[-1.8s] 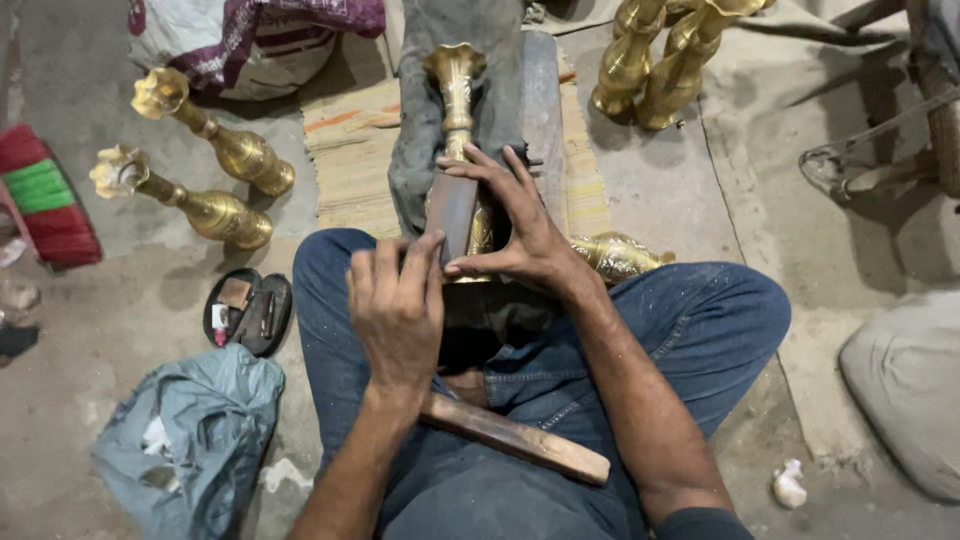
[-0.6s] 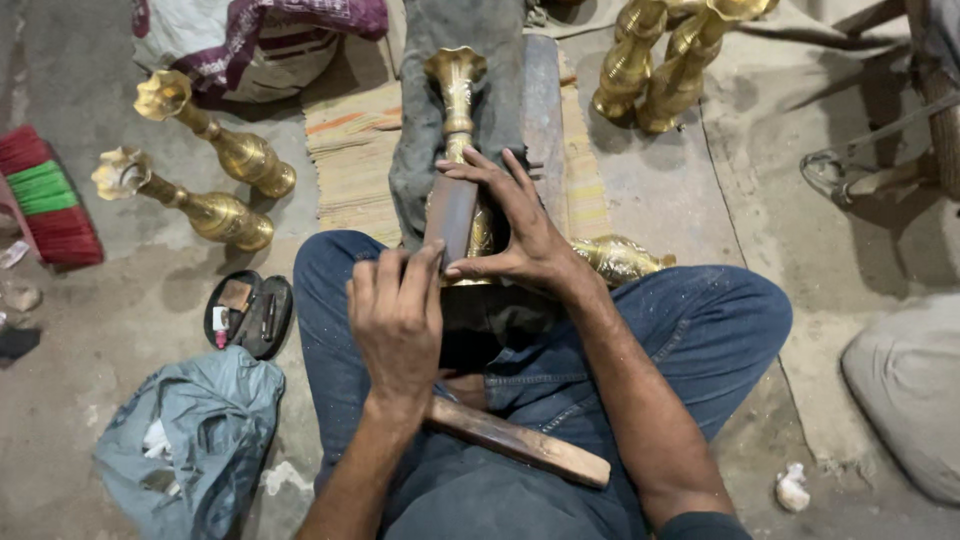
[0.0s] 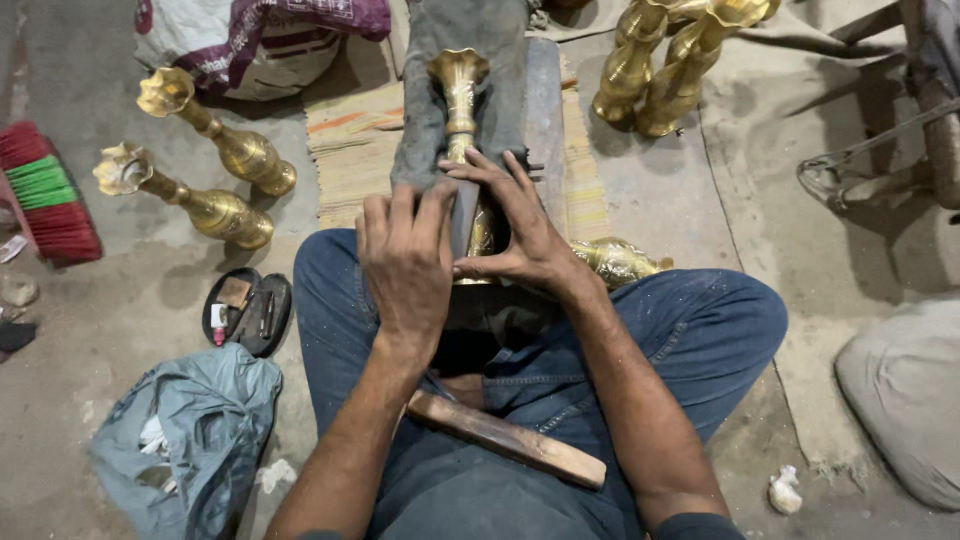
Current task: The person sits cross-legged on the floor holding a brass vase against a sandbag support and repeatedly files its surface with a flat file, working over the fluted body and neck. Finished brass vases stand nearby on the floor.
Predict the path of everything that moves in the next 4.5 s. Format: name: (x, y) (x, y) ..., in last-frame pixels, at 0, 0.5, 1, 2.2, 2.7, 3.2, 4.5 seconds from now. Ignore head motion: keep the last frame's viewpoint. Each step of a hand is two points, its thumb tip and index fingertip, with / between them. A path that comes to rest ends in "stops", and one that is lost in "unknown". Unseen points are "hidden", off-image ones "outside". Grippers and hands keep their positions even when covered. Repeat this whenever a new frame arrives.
left hand: (444, 231)/(445, 202) (442, 228)/(442, 204) (441, 234)/(437, 210) (441, 231)/(439, 209) (438, 242)/(438, 218) (435, 248)/(433, 225) (440, 259)/(436, 231)

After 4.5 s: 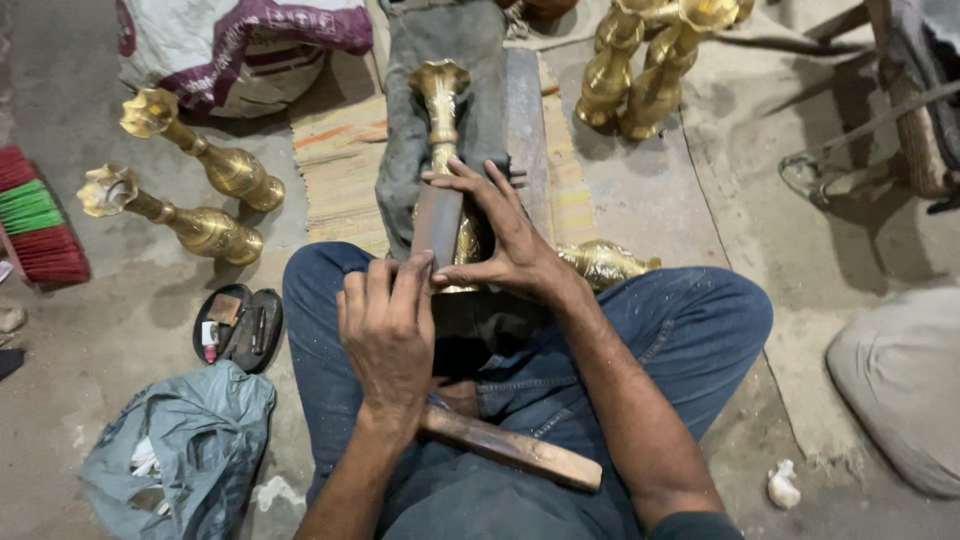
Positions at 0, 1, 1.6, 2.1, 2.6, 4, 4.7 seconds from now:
left hand: (427, 268)/(423, 240) (434, 247)/(430, 222) (432, 233)/(428, 208) (438, 240)/(434, 224) (433, 253)/(430, 229) (427, 241)/(425, 222) (421, 243)/(420, 220)

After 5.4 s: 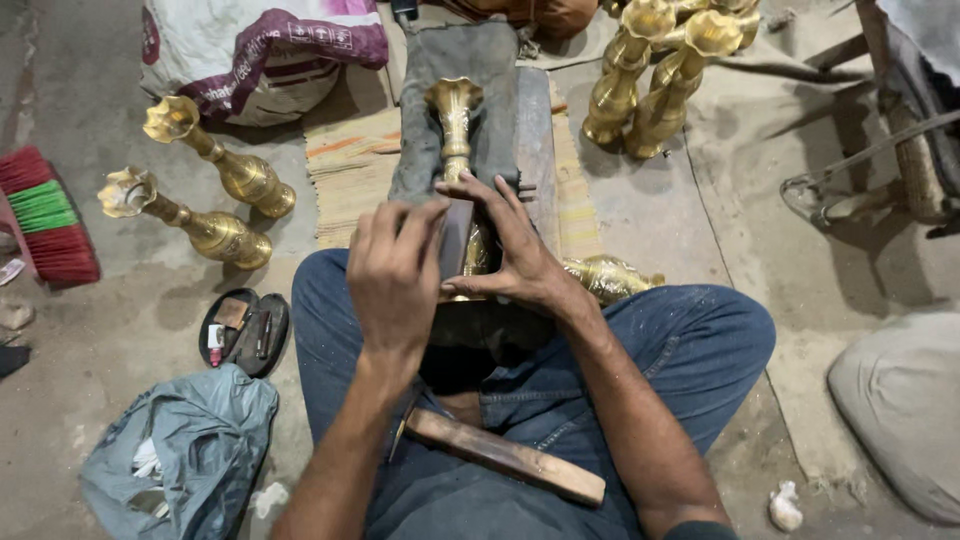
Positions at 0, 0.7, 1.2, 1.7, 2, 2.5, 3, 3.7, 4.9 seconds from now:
left hand: (439, 222)/(440, 201) (444, 268)/(450, 256) (451, 265)/(461, 257) (451, 266)/(455, 253) (454, 271)/(456, 258) (443, 267)/(450, 257) (456, 283)/(458, 262) (457, 280)/(461, 261) (450, 275)/(453, 260)
right hand: (449, 291)/(456, 183) (472, 280)/(470, 246) (478, 266)/(476, 253) (478, 262)/(474, 250) (487, 255)/(477, 252) (474, 265)/(469, 253) stops

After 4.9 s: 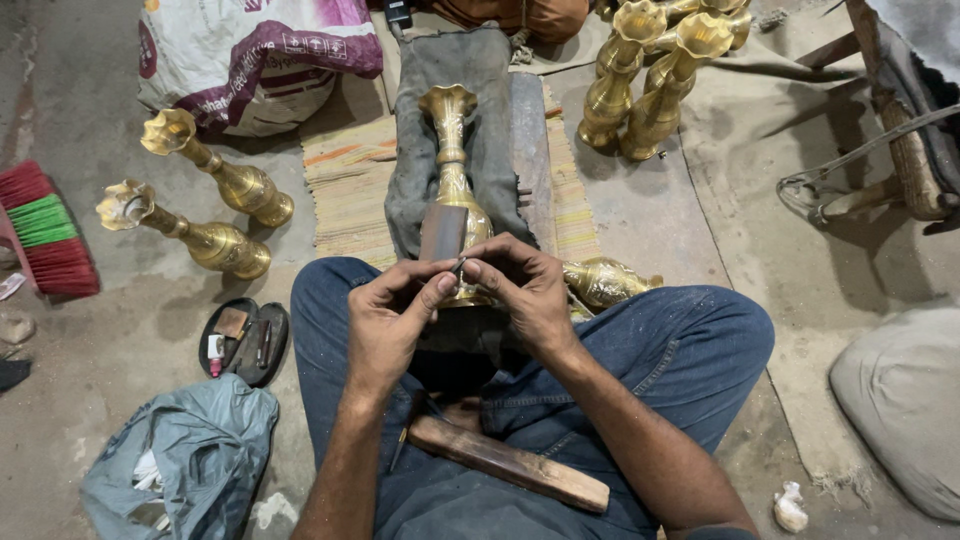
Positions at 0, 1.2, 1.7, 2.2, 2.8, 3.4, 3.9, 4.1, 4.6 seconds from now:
left hand: (448, 281)/(451, 266) (436, 276)/(436, 249) (440, 289)/(439, 256) (440, 296)/(448, 254) (441, 284)/(447, 246) (447, 289)/(452, 246) (439, 283)/(441, 248) (443, 283)/(446, 243) (445, 274)/(446, 235)
right hand: (471, 269)/(467, 261) (450, 297)/(464, 197) (449, 297)/(461, 198) (450, 296)/(458, 196) (453, 299)/(463, 195) stops

